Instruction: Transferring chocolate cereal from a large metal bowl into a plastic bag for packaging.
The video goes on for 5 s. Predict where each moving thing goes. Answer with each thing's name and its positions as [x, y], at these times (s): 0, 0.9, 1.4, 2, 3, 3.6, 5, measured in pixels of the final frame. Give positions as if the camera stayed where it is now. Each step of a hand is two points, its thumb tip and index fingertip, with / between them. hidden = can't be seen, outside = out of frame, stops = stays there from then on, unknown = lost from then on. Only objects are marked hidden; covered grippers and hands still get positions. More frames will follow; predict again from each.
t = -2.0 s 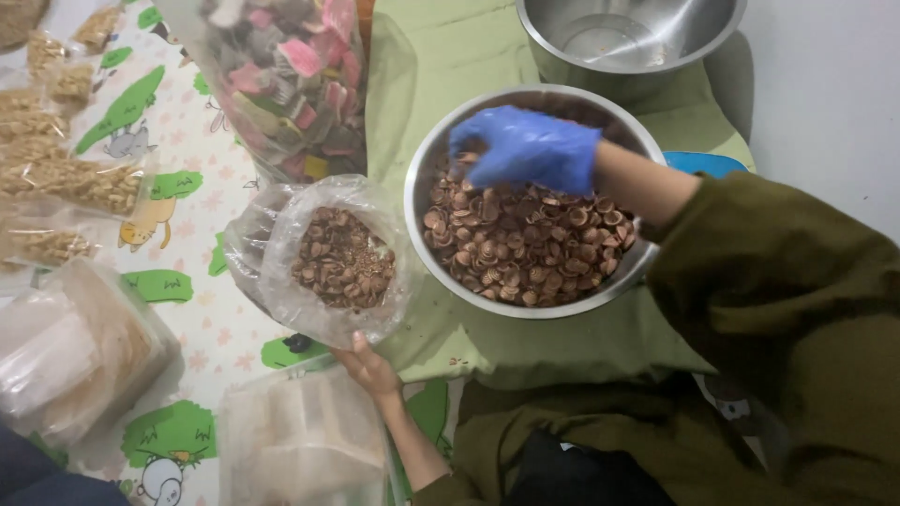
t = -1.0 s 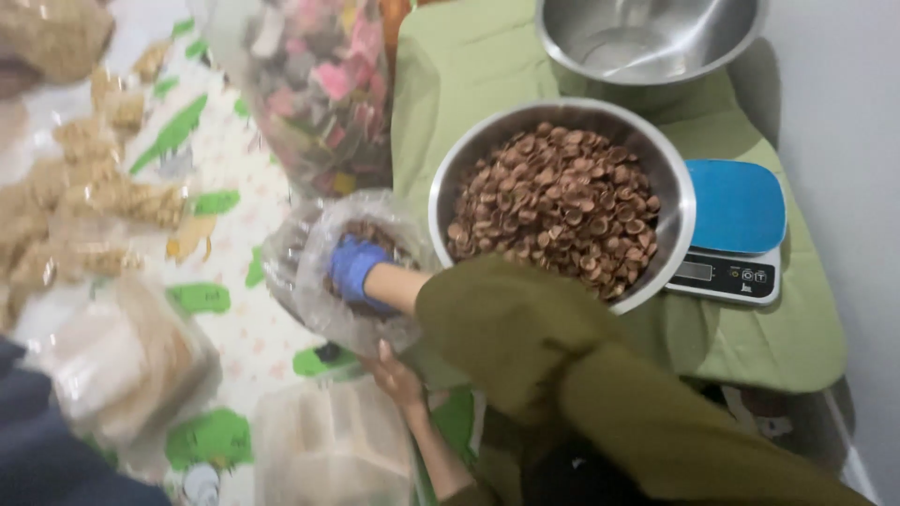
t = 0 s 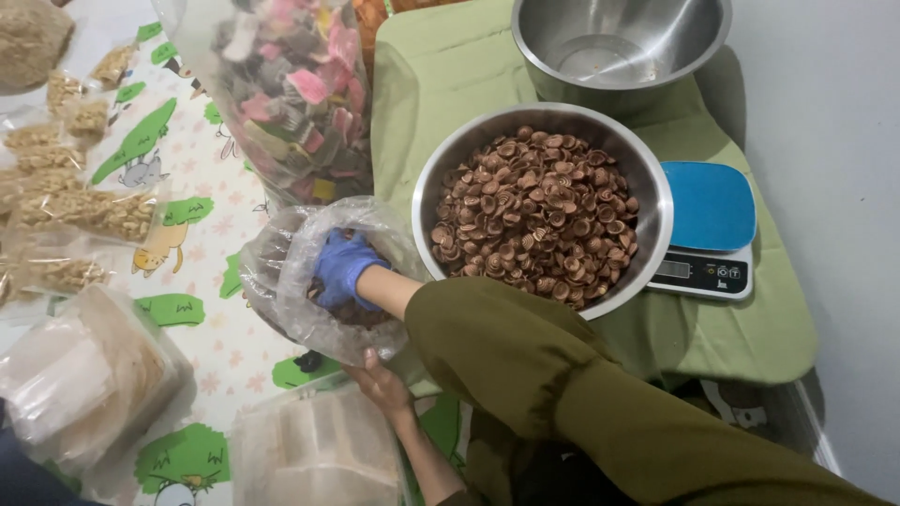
clear plastic bag of chocolate cereal: [335, 278] [317, 281] [323, 286] [328, 295] [332, 296] [329, 290] [340, 294]
left hand: [367, 352]/[339, 344] [280, 295]/[273, 260] [299, 296]/[244, 291] [379, 344]/[289, 312] [374, 347]/[295, 325] [370, 343]/[315, 342] [369, 347]/[317, 347]
right hand: [306, 301]/[329, 257] [358, 269]/[321, 233] [318, 249]/[305, 225] [379, 264]/[358, 248] [347, 326]/[326, 311] [333, 304]/[325, 292] [475, 219]/[470, 174]

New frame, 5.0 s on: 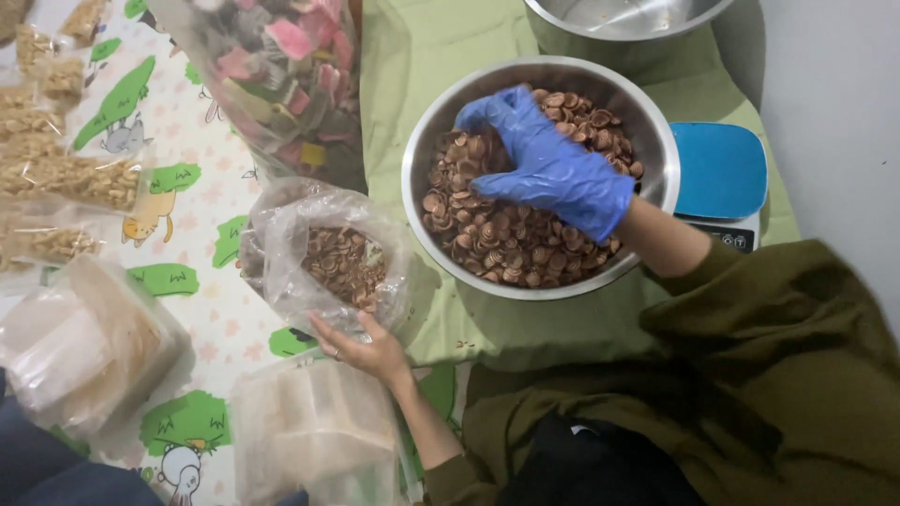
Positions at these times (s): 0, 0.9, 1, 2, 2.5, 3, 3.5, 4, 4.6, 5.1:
left hand: [360, 314]/[307, 315] [354, 307]/[305, 311] [351, 311]/[304, 309] [361, 313]/[310, 312] [362, 312]/[311, 313] [357, 310]/[310, 310] [359, 311]/[311, 313] [358, 315]/[310, 316] [356, 314]/[308, 314] [344, 330]/[304, 320]
right hand: [465, 181]/[459, 132] [353, 300]/[337, 282] [328, 273]/[319, 251] [337, 272]/[330, 241] [320, 255]/[327, 249] [314, 270]/[314, 256] [412, 190]/[409, 168] [486, 164]/[475, 118] [361, 313]/[319, 287] [304, 271]/[315, 246]

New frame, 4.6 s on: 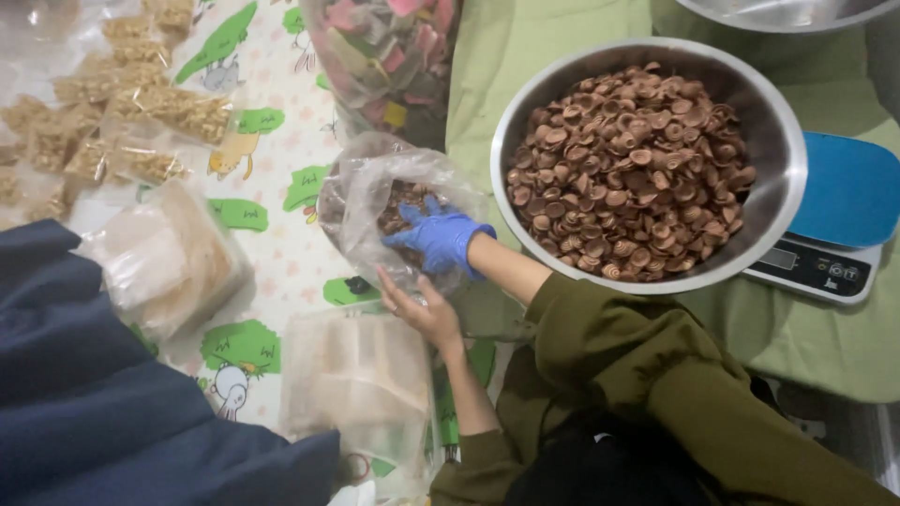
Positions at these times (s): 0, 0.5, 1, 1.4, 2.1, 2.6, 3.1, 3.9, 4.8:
left hand: [422, 276]/[378, 267] [408, 289]/[374, 272] stops
right hand: [424, 276]/[388, 244] [375, 227]/[388, 205] [413, 249]/[395, 226] [416, 268]/[385, 239] [397, 251]/[385, 238] [398, 224]/[385, 222] [392, 218]/[395, 208] [595, 121]/[598, 92] [638, 172]/[627, 132]

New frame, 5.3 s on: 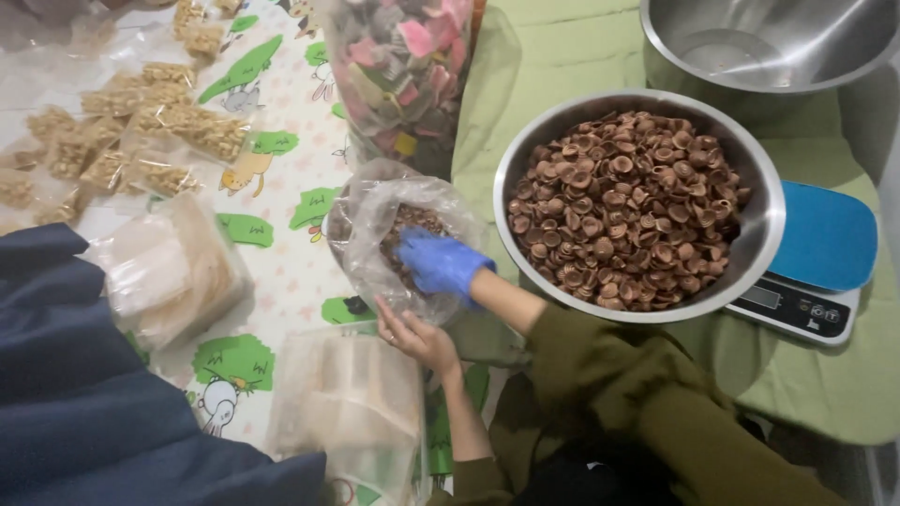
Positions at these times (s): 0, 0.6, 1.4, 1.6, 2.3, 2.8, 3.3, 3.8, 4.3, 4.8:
handful of chocolate cereal: hidden hidden hidden hidden [415, 235] [476, 259] [629, 148] hidden hidden hidden
right hand: [413, 278]/[412, 268] [397, 274]/[393, 259] [429, 308]/[399, 274] [429, 300]/[409, 274] [404, 253]/[395, 225] [449, 249]/[463, 240] [615, 167]/[602, 149] [461, 289]/[444, 268] [363, 241]/[380, 230] [373, 244]/[382, 224]

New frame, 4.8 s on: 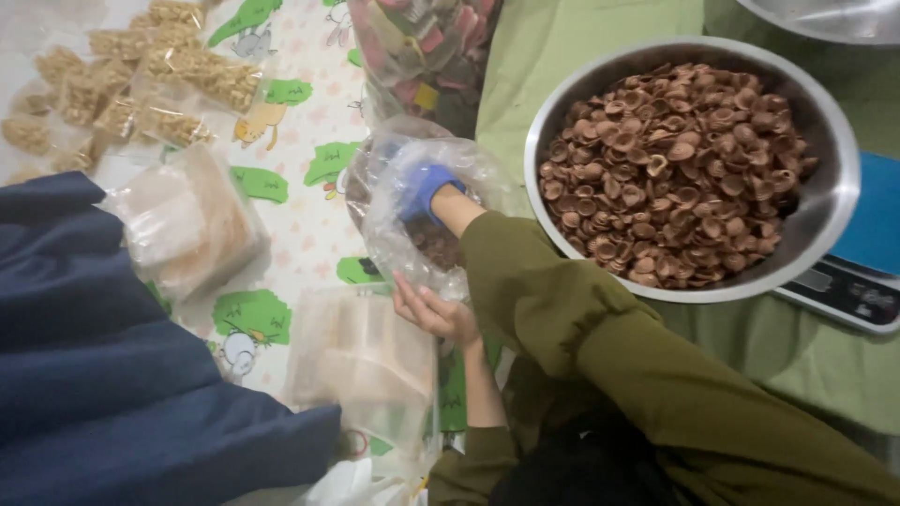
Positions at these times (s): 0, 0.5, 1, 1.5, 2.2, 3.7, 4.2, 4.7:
handful of chocolate cereal: hidden hidden hidden hidden hidden [468, 240] [689, 105] hidden
right hand: [397, 207]/[406, 185] [421, 226]/[421, 213] [399, 231]/[403, 215] [404, 199]/[412, 196] [435, 264]/[420, 244] [453, 205]/[451, 211] [639, 104]/[658, 83] [577, 202]/[567, 179]

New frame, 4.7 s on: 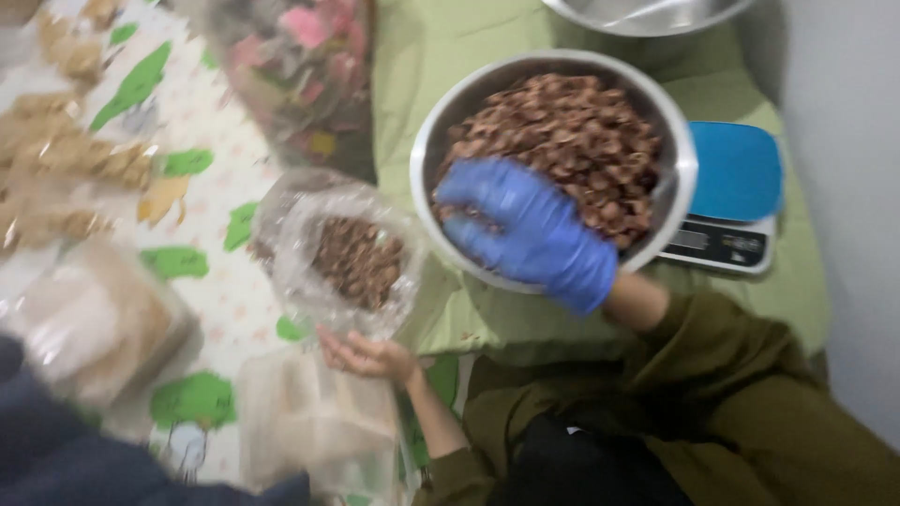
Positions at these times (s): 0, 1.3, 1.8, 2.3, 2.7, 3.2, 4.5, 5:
right hand: [446, 219]/[429, 201] [347, 296]/[330, 275] [307, 265]/[326, 233] [344, 275]/[348, 259] [312, 269]/[336, 259] [339, 267]/[338, 250] [508, 201]/[476, 157] [492, 203]/[462, 182]

